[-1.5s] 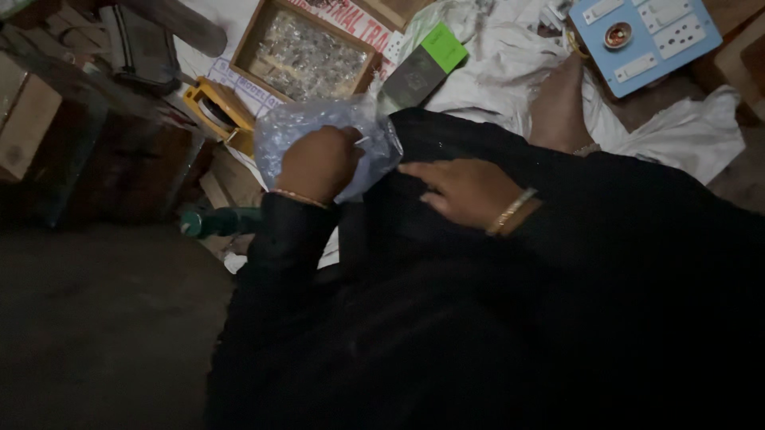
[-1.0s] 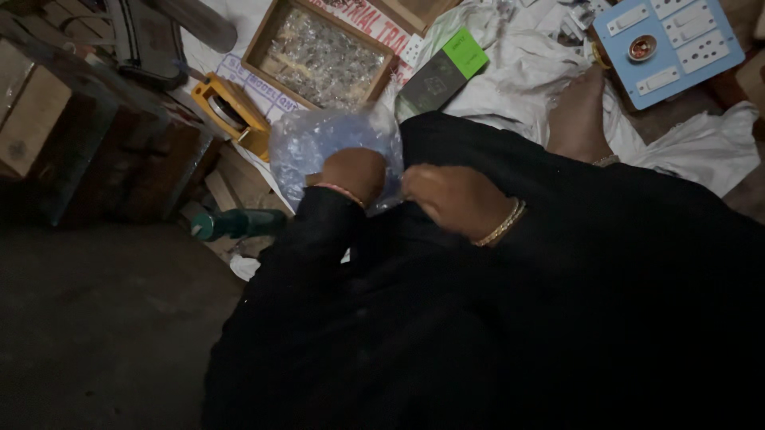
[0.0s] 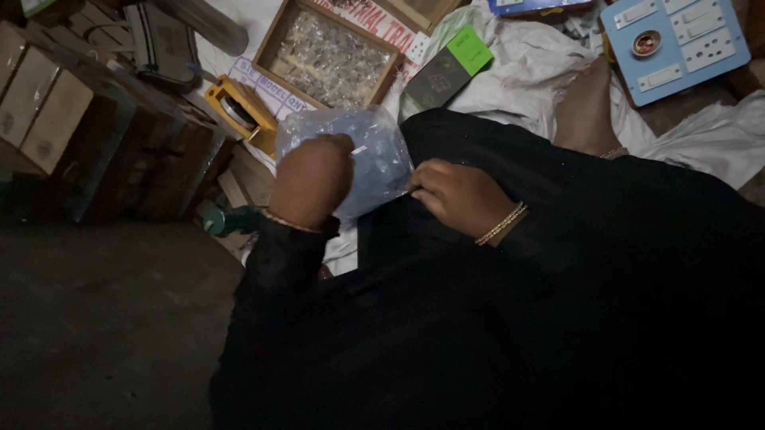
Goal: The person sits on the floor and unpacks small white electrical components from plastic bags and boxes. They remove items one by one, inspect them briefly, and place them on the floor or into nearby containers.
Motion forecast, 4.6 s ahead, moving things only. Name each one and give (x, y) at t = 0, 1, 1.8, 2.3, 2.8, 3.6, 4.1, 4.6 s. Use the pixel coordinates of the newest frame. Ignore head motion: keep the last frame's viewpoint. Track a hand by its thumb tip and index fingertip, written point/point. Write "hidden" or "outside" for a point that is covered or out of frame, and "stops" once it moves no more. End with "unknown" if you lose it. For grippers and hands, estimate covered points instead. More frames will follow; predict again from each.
clear plastic bag of bluish parts: (356, 158) (346, 161) (340, 161) (349, 163) (350, 164) (350, 163) (339, 165) (345, 171)
left hand: (343, 155)/(343, 154) (343, 174)/(314, 173) (332, 177)/(319, 178) (327, 189)/(311, 196) (329, 197)/(312, 205) (324, 186)/(312, 195) (365, 196)/(352, 200) (336, 192)/(321, 197)
right hand: (416, 197)/(414, 187) (413, 204)/(411, 187) (388, 221)/(380, 179) (365, 199)/(351, 184) (376, 204)/(353, 184) (391, 184)/(365, 149) (377, 196)/(390, 189) (386, 173)/(367, 164)

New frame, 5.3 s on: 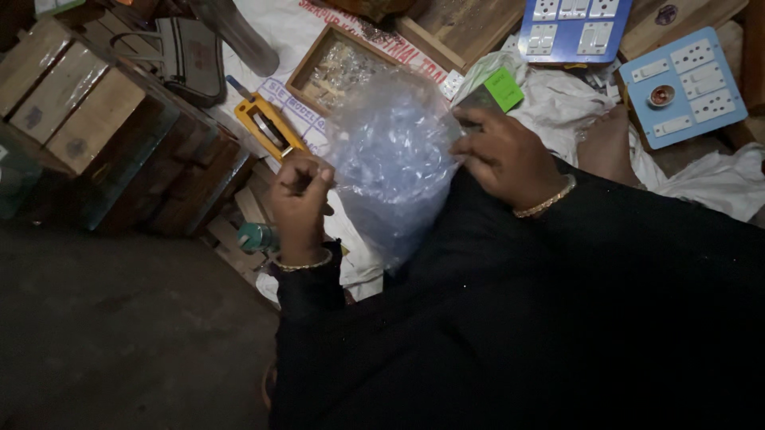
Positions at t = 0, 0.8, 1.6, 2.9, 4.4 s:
clear plastic bag of bluish parts: (390, 167) (401, 174) (390, 180) (401, 177) (384, 187)
left hand: (326, 170)/(320, 175) (375, 183)/(372, 184) (367, 174)/(366, 177) (390, 172)/(387, 174) (379, 188)/(377, 155)
right hand: (464, 164)/(460, 153) (399, 211)/(398, 209) (407, 208)/(396, 201) (412, 202)/(406, 196) (408, 204)/(399, 194)

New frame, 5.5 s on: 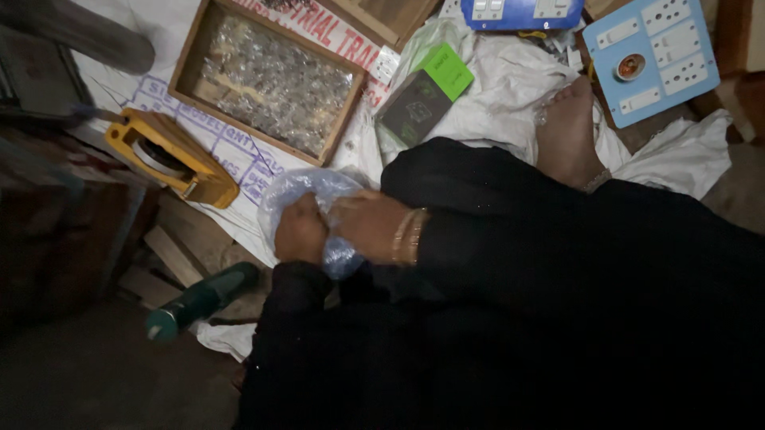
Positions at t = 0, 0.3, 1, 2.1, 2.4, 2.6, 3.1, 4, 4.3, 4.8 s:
clear plastic bag of bluish parts: (318, 217) (317, 218) (295, 218) (288, 237) (275, 235) (278, 237) (275, 241) (247, 256) stops
small screwdriver: hidden hidden hidden (214, 232) (180, 238) (180, 246) (153, 259) (527, 132) (517, 161) hidden
left hand: (315, 210)/(313, 196) (315, 208)/(309, 204) (297, 217)/(276, 201) (262, 224)/(194, 224) (224, 224)/(168, 240) (220, 227)/(162, 250) (195, 254)/(145, 279) (582, 136)/(569, 133) (536, 87)/(534, 93) (531, 95)/(532, 97)
right hand: (351, 238)/(338, 231) (421, 247)/(401, 223) (527, 261)/(513, 236) (538, 271)/(522, 247) (532, 265)/(517, 240) (536, 268)/(522, 244) (536, 267)/(522, 243) (554, 257)/(551, 223) (581, 233)/(572, 208) (527, 133)/(527, 120)

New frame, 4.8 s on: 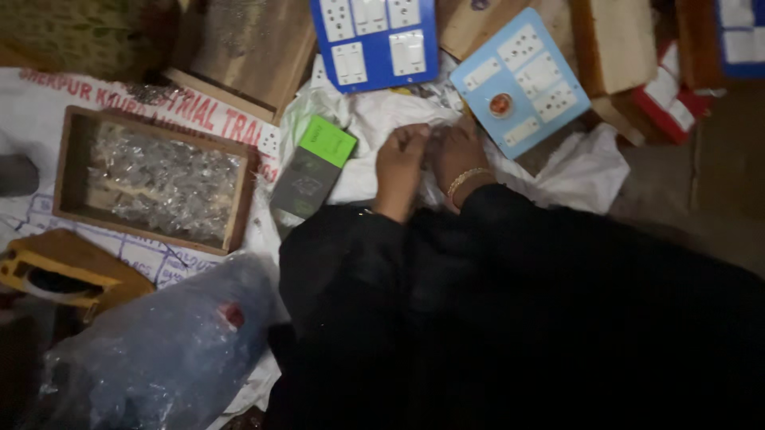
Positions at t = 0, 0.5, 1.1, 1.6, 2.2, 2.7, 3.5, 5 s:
light blue switchboard: (520, 84) (520, 84) (520, 84) (520, 84) (520, 84) (520, 84) (520, 84) (640, 45)
left hand: (424, 130)/(427, 130) (424, 129)/(428, 129) (478, 169)/(479, 154) (484, 204)/(488, 189) (301, 119)/(301, 118) (268, 199)/(266, 201) (271, 172)/(244, 169) (515, 227)/(511, 212)
right hand: (435, 160)/(434, 146) (430, 147)/(437, 134) (480, 167)/(473, 165) (492, 194)/(480, 180) (475, 208)/(468, 190) (470, 215)/(462, 198) (481, 204)/(475, 187) (668, 112)/(652, 87)

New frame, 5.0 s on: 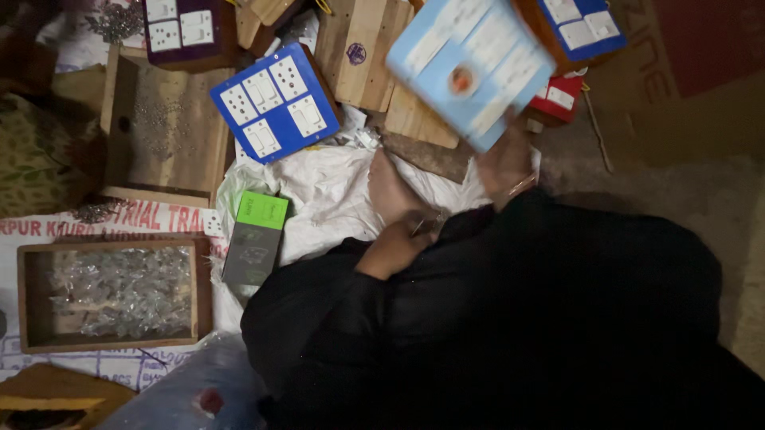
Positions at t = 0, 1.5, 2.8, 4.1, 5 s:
light blue switchboard: (471, 62) (573, 0) hidden hidden hidden
small white socket: hidden hidden hidden (356, 140) (427, 217)
left hand: (433, 238)/(429, 225) (425, 246)/(421, 220) (432, 250)/(428, 237) (444, 254)/(442, 238) (438, 238)/(434, 219)
right hand: (512, 108)/(499, 90) (309, 113)/(315, 118) (642, 27)/(616, 30) (356, 154)/(357, 138) (437, 211)/(428, 205)

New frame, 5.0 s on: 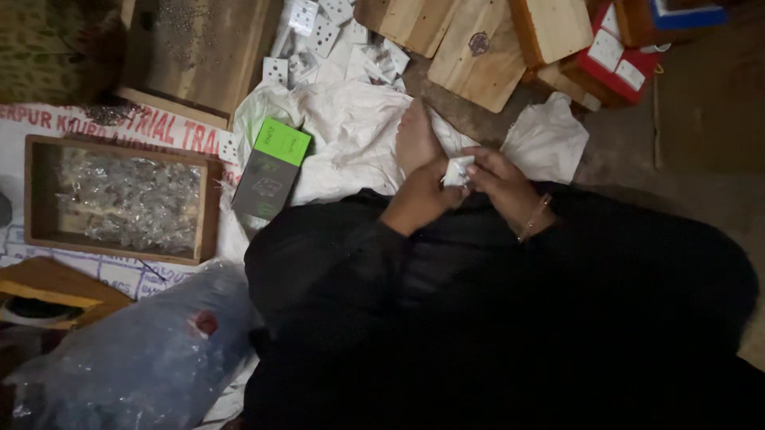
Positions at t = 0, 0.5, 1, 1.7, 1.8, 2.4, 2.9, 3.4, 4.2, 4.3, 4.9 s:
small white socket: (458, 171) (474, 167) (467, 177) (468, 180) (477, 179) (477, 178) (474, 181) (472, 187) (470, 177) (472, 180) (465, 173)
small screwdriver: hidden (446, 165) (447, 171) hidden hidden hidden (457, 174) (458, 184) (456, 177) stops
left hand: (467, 194)/(465, 174) (450, 177)/(446, 167) (477, 202)/(435, 175) (479, 204)/(458, 198) (479, 207)/(464, 201) (477, 192)/(459, 218) (481, 204)/(460, 182) (481, 209)/(452, 185) (466, 199)/(460, 178) (464, 193)/(459, 177) (456, 183)/(460, 167)
right hand: (470, 166)/(461, 159) (481, 145)/(471, 146) (467, 157)/(464, 161) (474, 157)/(464, 158) (489, 148)/(462, 154) (492, 154)/(476, 164) (481, 149)/(466, 170) (469, 158)/(463, 177) (476, 159)/(467, 157) (477, 161)/(467, 154) (470, 160)/(459, 154)

